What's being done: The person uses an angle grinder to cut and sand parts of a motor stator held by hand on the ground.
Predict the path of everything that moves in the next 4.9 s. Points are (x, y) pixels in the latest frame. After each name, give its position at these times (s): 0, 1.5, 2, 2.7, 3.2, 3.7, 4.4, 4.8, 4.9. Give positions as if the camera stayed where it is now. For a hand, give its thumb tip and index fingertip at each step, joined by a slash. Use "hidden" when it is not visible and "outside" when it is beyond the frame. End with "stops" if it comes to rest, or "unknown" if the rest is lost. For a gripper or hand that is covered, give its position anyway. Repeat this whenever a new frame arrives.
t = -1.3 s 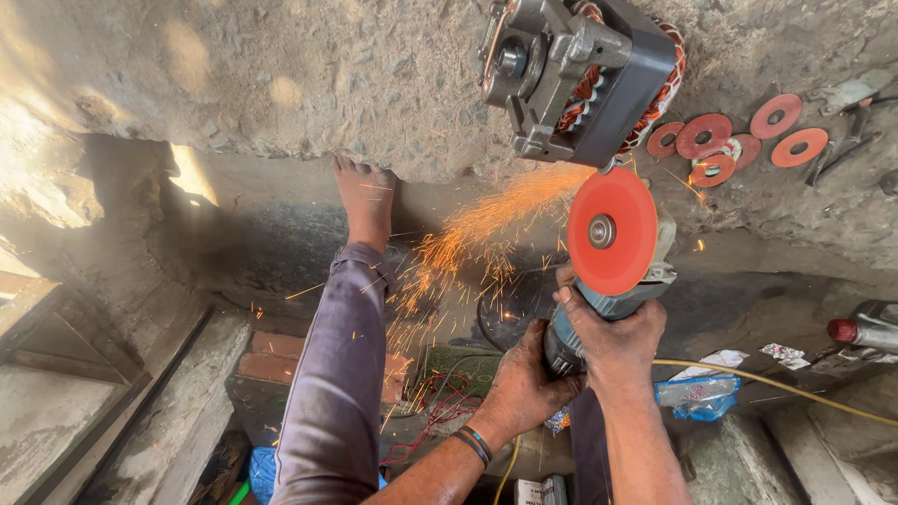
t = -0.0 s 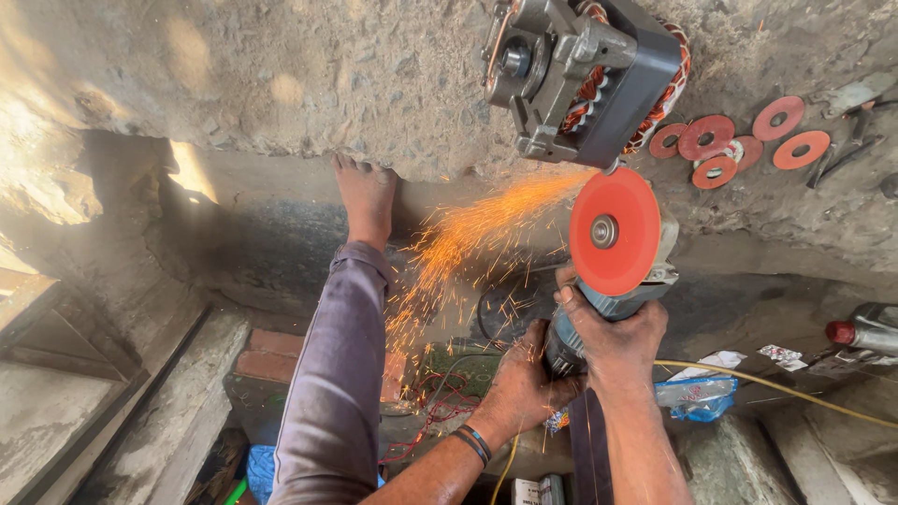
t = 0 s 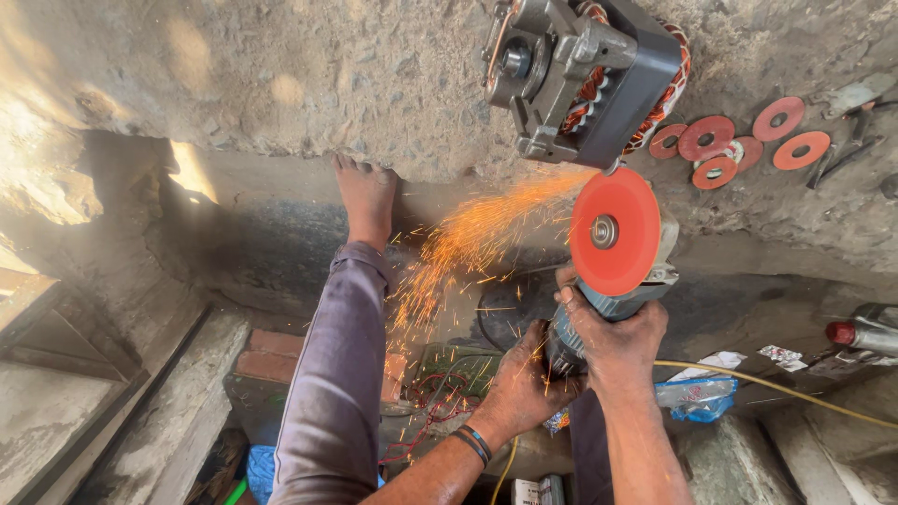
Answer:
angle grinder with red disc: (613, 274) (599, 278) (602, 278) (597, 279) (589, 274) (589, 267) (584, 250) (587, 265) (586, 266)
left hand: (383, 152)/(367, 129) (382, 164)/(367, 136) (379, 167)/(370, 142) (380, 191)/(373, 183) (376, 179)/(366, 161) (381, 176)/(367, 150) stops
right hand: (561, 292)/(576, 274) (560, 297)/(572, 277) (562, 294)/(574, 275) (564, 295)/(579, 284) (558, 295)/(574, 279) (558, 285)/(577, 269) (557, 263)/(577, 247) (560, 279)/(581, 262) (560, 283)/(580, 266)

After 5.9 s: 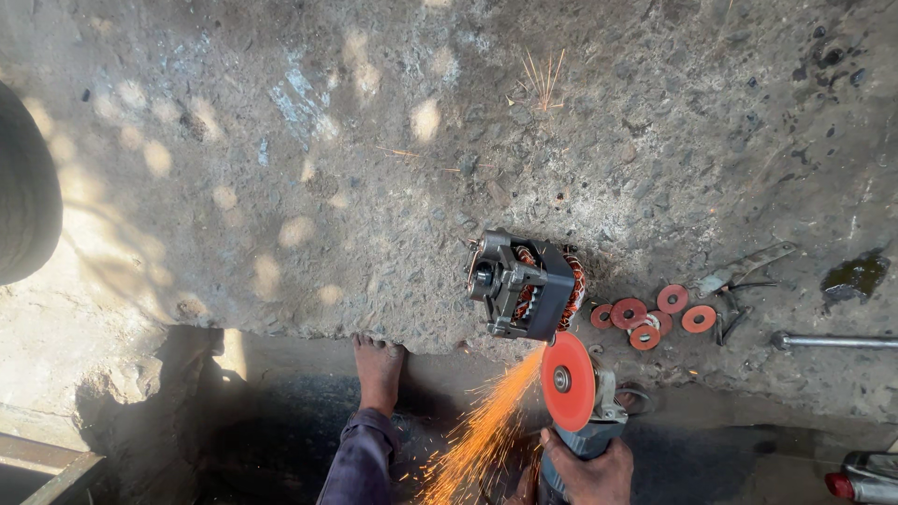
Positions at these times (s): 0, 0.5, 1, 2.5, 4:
angle grinder with red disc: (575, 417) (578, 416) (578, 416) (589, 402) (578, 423)

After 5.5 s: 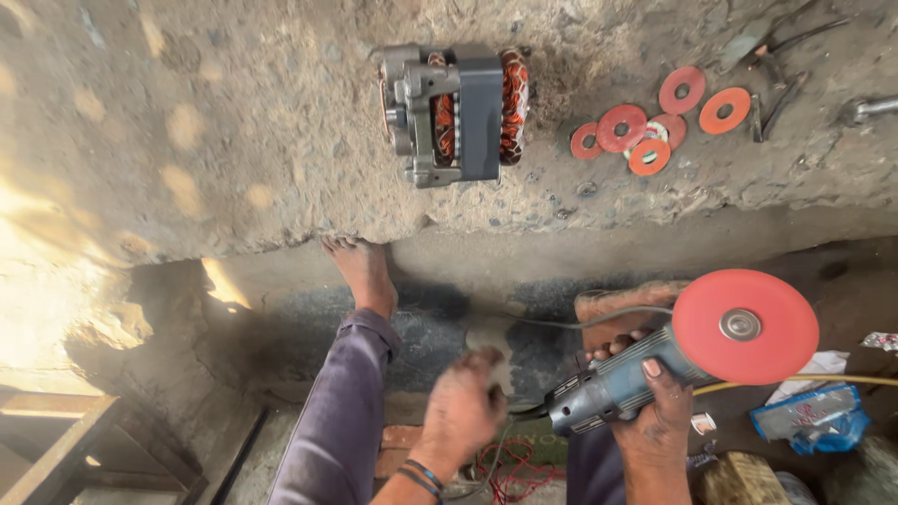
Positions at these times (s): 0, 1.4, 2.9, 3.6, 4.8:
angle grinder with red disc: (688, 351) (622, 326) (560, 287) (549, 254) (547, 247)
electric motor stator with copper windings: (455, 116) (403, 87) (419, 86) stops
left hand: (497, 391)/(496, 356) (382, 123)/(364, 29) (552, 422)/(501, 354) (571, 381)/(528, 343) (580, 367)/(540, 333)
right hand: (648, 366)/(639, 333) (581, 349)/(590, 315) (523, 313)/(536, 297) (514, 284)/(531, 266) (510, 278)/(536, 249)

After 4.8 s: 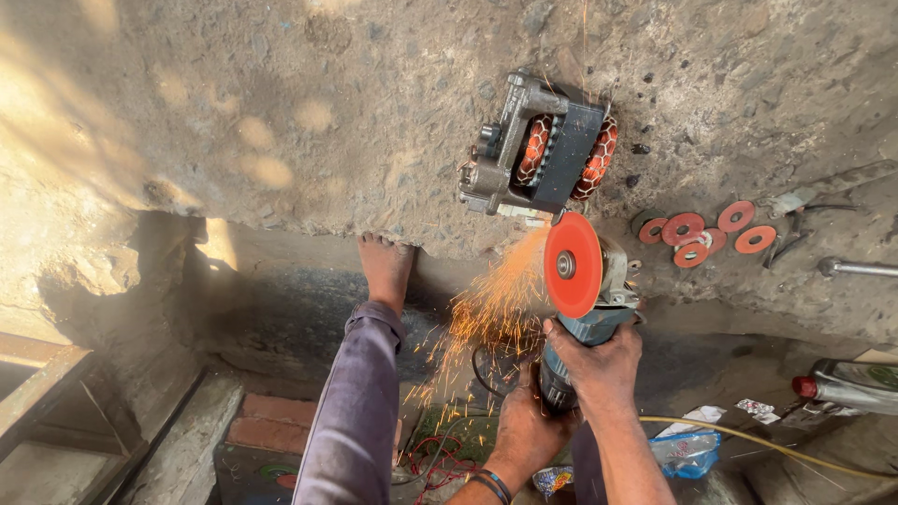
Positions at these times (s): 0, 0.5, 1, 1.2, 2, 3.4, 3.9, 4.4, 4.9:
electric motor stator with copper windings: (542, 149) (542, 149) (542, 149) (542, 149) (546, 137) (549, 130) stops
left hand: (579, 413)/(544, 375) (580, 402)/(556, 366) (573, 406)/(539, 368) (571, 406)/(539, 368) (509, 122)/(472, 93) stops
right hand: (551, 327)/(576, 306) (548, 324)/(564, 309) (551, 322)/(567, 308) (547, 322)/(566, 307) (545, 330)/(557, 317) (539, 306)/(560, 294) stops

